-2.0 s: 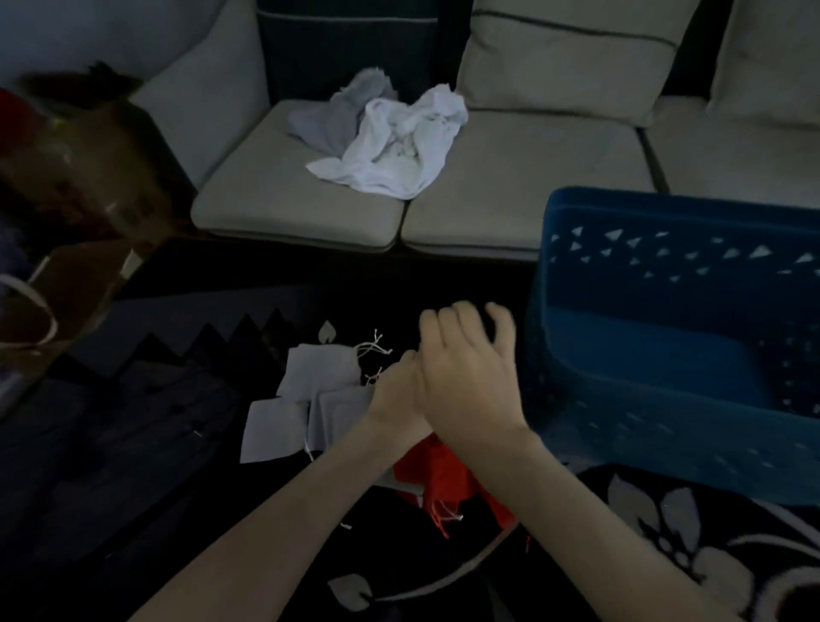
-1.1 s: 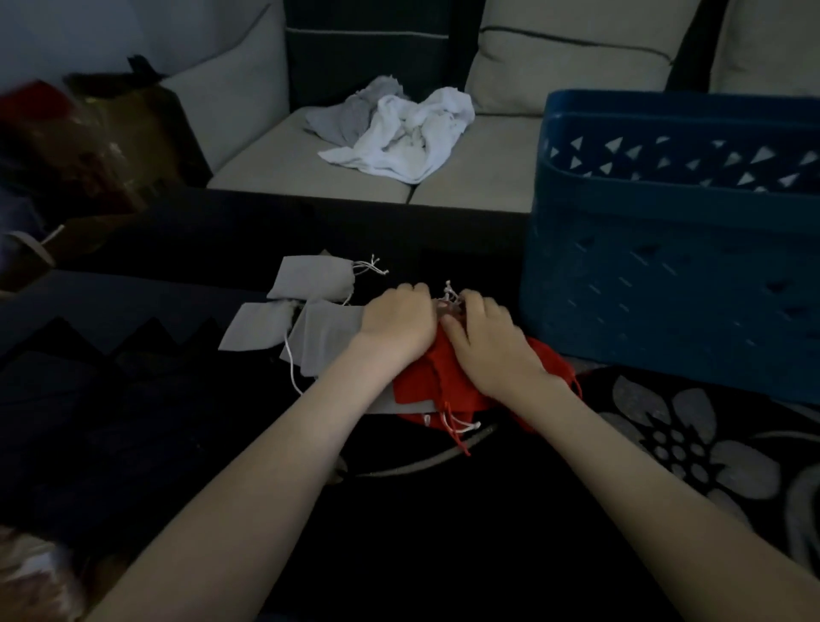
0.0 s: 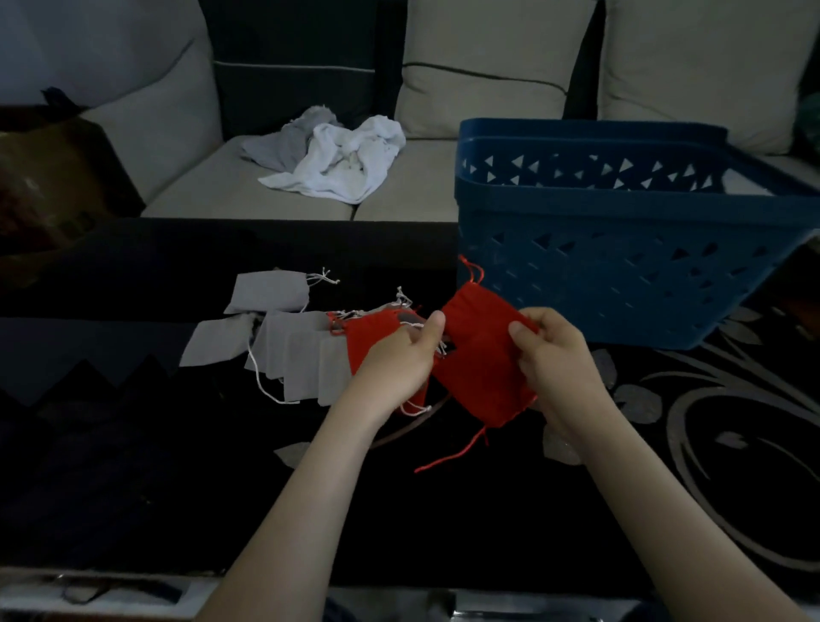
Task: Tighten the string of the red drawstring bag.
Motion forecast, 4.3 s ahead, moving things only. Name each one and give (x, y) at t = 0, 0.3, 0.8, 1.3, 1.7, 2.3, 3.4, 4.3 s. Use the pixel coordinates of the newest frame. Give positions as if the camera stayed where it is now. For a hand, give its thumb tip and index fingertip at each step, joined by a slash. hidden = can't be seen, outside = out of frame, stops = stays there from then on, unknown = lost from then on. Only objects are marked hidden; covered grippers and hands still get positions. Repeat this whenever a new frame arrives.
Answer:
red drawstring bag: (480, 327) (485, 322) (506, 340) (473, 360) (483, 359) (488, 373) (484, 401) (467, 397)
red drawstring bag: (491, 389) (479, 393) (521, 493) stops
left hand: (443, 306)/(437, 355) (446, 298)/(464, 329) (485, 320)/(491, 329) (443, 294)/(468, 321) (437, 310)/(439, 339) (448, 303)/(461, 308) (500, 321)/(507, 354) (474, 333)/(478, 329)
right hand: (510, 322)/(504, 321) (510, 324)/(499, 322) (519, 309)/(503, 294) (503, 335)/(482, 309) (530, 309)/(506, 327) (551, 296)/(535, 310) (489, 342)/(487, 305) (498, 336)/(485, 313)

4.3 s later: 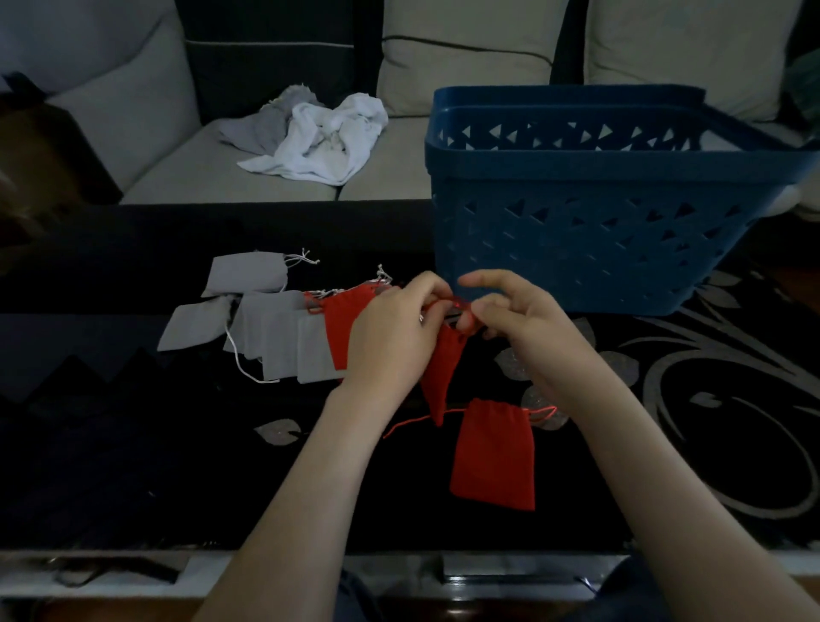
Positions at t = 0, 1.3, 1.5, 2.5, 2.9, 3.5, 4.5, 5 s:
red drawstring bag: (442, 365) (463, 335) (458, 338) (465, 357) (447, 345) (450, 355) (468, 354) (466, 347)
left hand: (447, 302)/(450, 297) (417, 282)/(435, 303) (445, 279)/(460, 295) (483, 304)/(480, 317) (459, 286)/(470, 298) (464, 297)/(459, 270) (457, 307)/(461, 304) (462, 302)/(473, 294)
right hand: (470, 303)/(456, 280) (488, 291)/(472, 290) (457, 308)/(453, 316) (468, 289)/(464, 289) (465, 295)/(454, 288) (487, 298)/(479, 340) (483, 308)/(468, 311) (469, 309)/(476, 282)

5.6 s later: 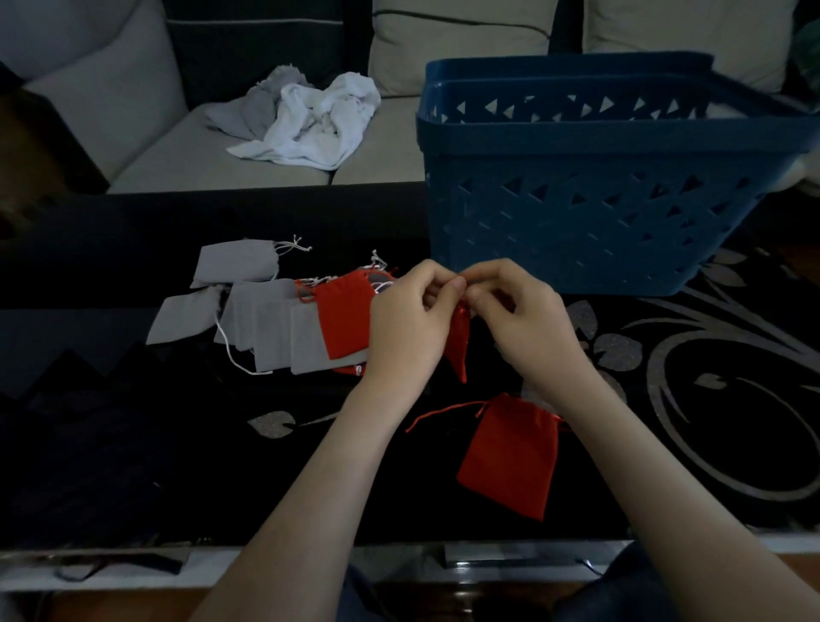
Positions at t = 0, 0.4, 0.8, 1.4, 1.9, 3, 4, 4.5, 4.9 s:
red drawstring bag: (457, 337) (464, 342) (465, 350) (468, 348) (491, 348) (466, 357) (486, 344) (503, 341) (486, 347)
left hand: (459, 278)/(464, 289) (460, 277)/(463, 286) (458, 286)/(469, 292) (467, 280)/(481, 280) (476, 276)/(486, 277) (462, 314)/(466, 315) (470, 289)/(468, 282) (477, 281)/(478, 280) (470, 277)/(464, 269)
right hand: (468, 287)/(458, 275) (469, 285)/(467, 291) (461, 288)/(459, 296) (472, 285)/(472, 298) (476, 282)/(472, 303) (465, 313)/(466, 321) (486, 283)/(463, 279) (489, 278)/(479, 284) (486, 280)/(476, 285)

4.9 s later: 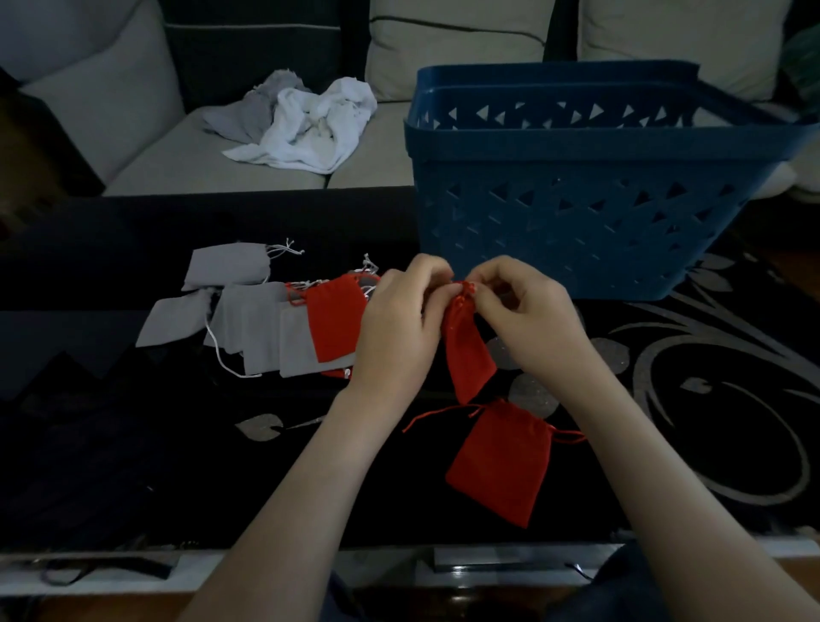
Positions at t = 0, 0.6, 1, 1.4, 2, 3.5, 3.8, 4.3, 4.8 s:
red drawstring bag: (468, 350) (464, 320) (479, 339) (457, 358) (484, 339) stops
red drawstring bag: (500, 462) (500, 462) (500, 462) (500, 462) (500, 462) (497, 393) (496, 398) (497, 403) (523, 382)
left hand: (455, 281)/(450, 273) (449, 289)/(447, 307) (478, 306)/(464, 290) (464, 319)/(452, 321) (459, 325)/(463, 336) (460, 327)/(465, 330) (457, 322)/(467, 334) (461, 333)/(462, 340) (410, 326)/(423, 335)
right hand: (472, 284)/(462, 288) (482, 290)/(485, 297) (487, 284)/(479, 293) (464, 336)/(459, 317) (488, 355)/(503, 337) (496, 351)/(507, 345) (493, 354)/(505, 349) (492, 358)/(505, 355) (506, 340)/(515, 342)

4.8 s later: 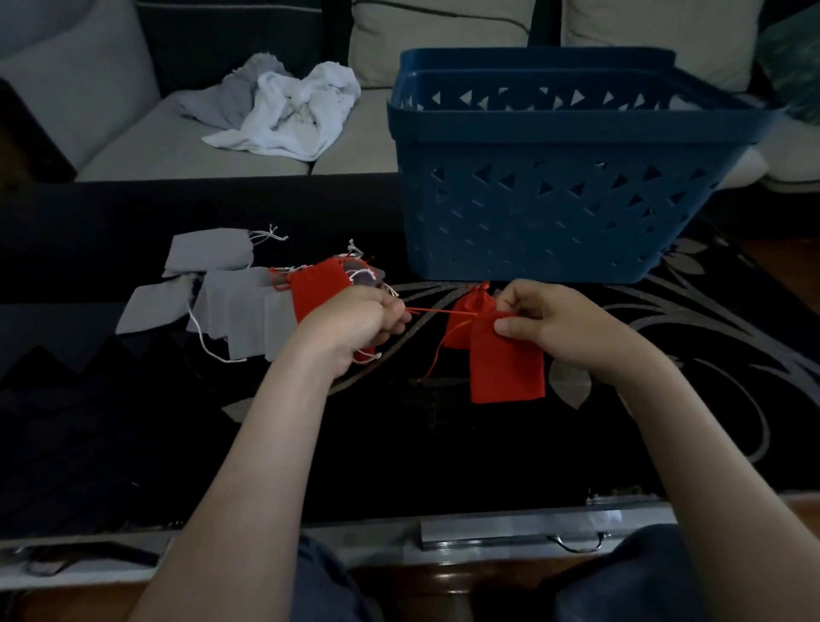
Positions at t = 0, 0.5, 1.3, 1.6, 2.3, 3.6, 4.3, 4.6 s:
red drawstring bag: (506, 359) (529, 339) (463, 342) (489, 339) (467, 349) (459, 333) (464, 322) (473, 333)
left hand: (397, 309)/(409, 318) (394, 331)/(406, 335) (438, 286)/(429, 325) (432, 292)/(417, 326) (447, 290)/(446, 326) (427, 269)/(426, 306) (444, 282)/(438, 277) (458, 309)/(470, 317)
right hand: (490, 321)/(498, 323) (512, 295)/(515, 302) (500, 301)/(480, 305) (535, 292)/(522, 306) (473, 314)/(468, 292) (493, 305)/(491, 318) (492, 275)/(516, 310) (470, 303)/(457, 310)

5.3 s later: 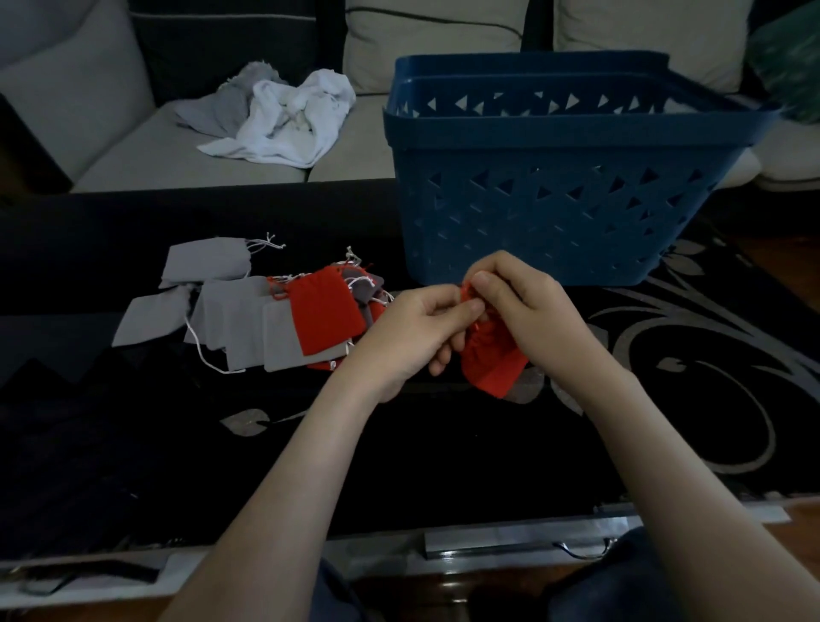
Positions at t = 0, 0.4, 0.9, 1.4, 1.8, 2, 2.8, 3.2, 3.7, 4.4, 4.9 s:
red drawstring bag: (493, 355) (485, 355) (477, 350) (473, 360) (478, 343) (481, 347) (476, 359) (481, 310) (480, 278) (452, 336) (441, 344)
left hand: (481, 300)/(481, 325) (458, 284)/(465, 323) (451, 282)/(452, 305) (452, 282)/(461, 286) (455, 299)/(459, 296) (455, 307)/(457, 297) (447, 302)/(467, 293) (443, 271)/(457, 276) (387, 283)/(408, 296) (443, 265)/(457, 282) (448, 271)/(452, 272)
right hand: (474, 275)/(462, 287) (467, 290)/(467, 303) (463, 298)/(461, 310) (457, 309)/(452, 304) (463, 312)/(464, 319) (463, 311)/(463, 318) (462, 308)/(465, 316) (493, 264)/(483, 267) (530, 262)/(524, 255) (449, 290)/(445, 298) (455, 281)/(446, 300)

